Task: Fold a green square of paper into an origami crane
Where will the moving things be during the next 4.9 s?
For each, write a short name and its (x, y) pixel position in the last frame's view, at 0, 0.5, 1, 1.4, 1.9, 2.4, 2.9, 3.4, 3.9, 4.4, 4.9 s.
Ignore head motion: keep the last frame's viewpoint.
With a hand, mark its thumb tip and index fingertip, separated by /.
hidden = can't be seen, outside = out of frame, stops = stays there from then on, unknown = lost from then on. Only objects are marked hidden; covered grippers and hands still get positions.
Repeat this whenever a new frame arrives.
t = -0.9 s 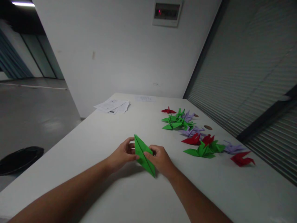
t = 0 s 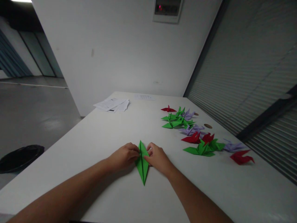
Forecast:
left hand: (136, 157)/(140, 160) (138, 166)/(145, 164) (137, 178)/(144, 166) (137, 177)/(144, 167) (137, 176)/(144, 166) (139, 179)/(147, 163) (139, 181)/(148, 165) stops
right hand: (146, 157)/(147, 152) (147, 158)/(147, 155) (150, 157)/(149, 154) (149, 155)/(148, 153) (147, 157)/(147, 153) (147, 157)/(148, 154) (149, 158)/(146, 155) (160, 167)/(142, 163) (160, 163)/(144, 157) (158, 164)/(143, 162) (156, 160)/(144, 156)

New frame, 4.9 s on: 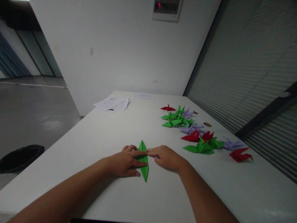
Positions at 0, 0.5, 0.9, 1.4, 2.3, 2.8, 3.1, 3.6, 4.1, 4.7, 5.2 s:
green partly folded origami paper: (143, 160) (143, 159) (142, 155) (143, 149) (144, 151) stops
left hand: (139, 177)/(147, 166) (137, 175)/(146, 164) (140, 172)/(145, 163) (137, 165)/(140, 159) (136, 161)/(142, 155) (137, 165)/(142, 156) (136, 167)/(142, 158) (137, 169)/(144, 157) stops
right hand: (156, 159)/(144, 154) (154, 158)/(144, 154) (154, 158)/(147, 158) (153, 159)/(147, 158) (147, 171)/(142, 163) (149, 159)/(142, 155) (149, 163)/(141, 161) (149, 164)/(142, 161) (154, 151)/(148, 151) (150, 153)/(145, 152) (149, 155)/(142, 154)

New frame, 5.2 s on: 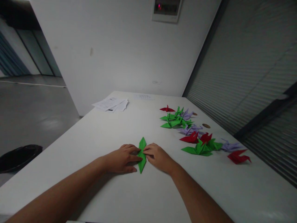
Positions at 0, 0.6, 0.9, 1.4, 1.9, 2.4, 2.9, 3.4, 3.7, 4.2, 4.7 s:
right hand: (147, 156)/(141, 155) (148, 156)/(141, 155) (148, 156)/(141, 157) (149, 157)/(141, 157) (154, 161)/(139, 160) (154, 158)/(141, 152) (148, 157)/(143, 145) (145, 163)/(139, 161) (147, 160)/(140, 157) (150, 156)/(142, 148) (150, 154)/(146, 144)

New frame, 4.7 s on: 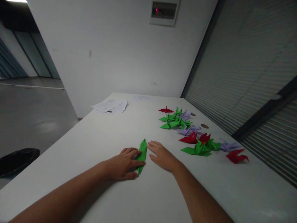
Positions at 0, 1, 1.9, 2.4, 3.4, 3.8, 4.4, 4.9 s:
green partly folded origami paper: (142, 156) (140, 156) (140, 152) (138, 152) (139, 145) (139, 146) stops
left hand: (137, 178)/(147, 164) (133, 158)/(140, 155) (138, 161)/(140, 160) (134, 153)/(136, 153) (140, 149)/(136, 146) stops
right hand: (150, 156)/(146, 146) (145, 157)/(141, 152) (142, 159)/(141, 157) (146, 150)/(146, 149) (140, 148)/(142, 147) (140, 147)/(140, 148) (139, 147)/(140, 149) (137, 149)/(139, 151)

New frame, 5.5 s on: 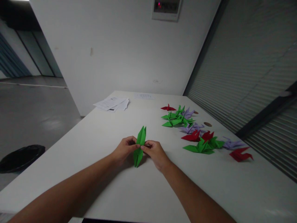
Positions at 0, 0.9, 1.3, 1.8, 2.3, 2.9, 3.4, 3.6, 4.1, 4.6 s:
left hand: (141, 146)/(138, 145) (141, 146)/(140, 144) (140, 142)/(138, 142) (141, 146)/(134, 141) (140, 146)/(139, 146) (141, 153)/(141, 146) (141, 153)/(141, 146) (140, 151)/(141, 146) (140, 144)/(139, 146) (140, 146)/(133, 141)

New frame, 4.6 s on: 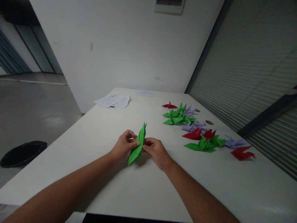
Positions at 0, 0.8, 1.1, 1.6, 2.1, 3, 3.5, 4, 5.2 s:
left hand: (141, 144)/(134, 138) (142, 144)/(137, 140) (141, 143)/(136, 141) (142, 144)/(137, 141) (142, 145)/(138, 140) (142, 145)/(139, 144) (142, 144)/(137, 140) (141, 142)/(141, 143) (141, 143)/(135, 141)

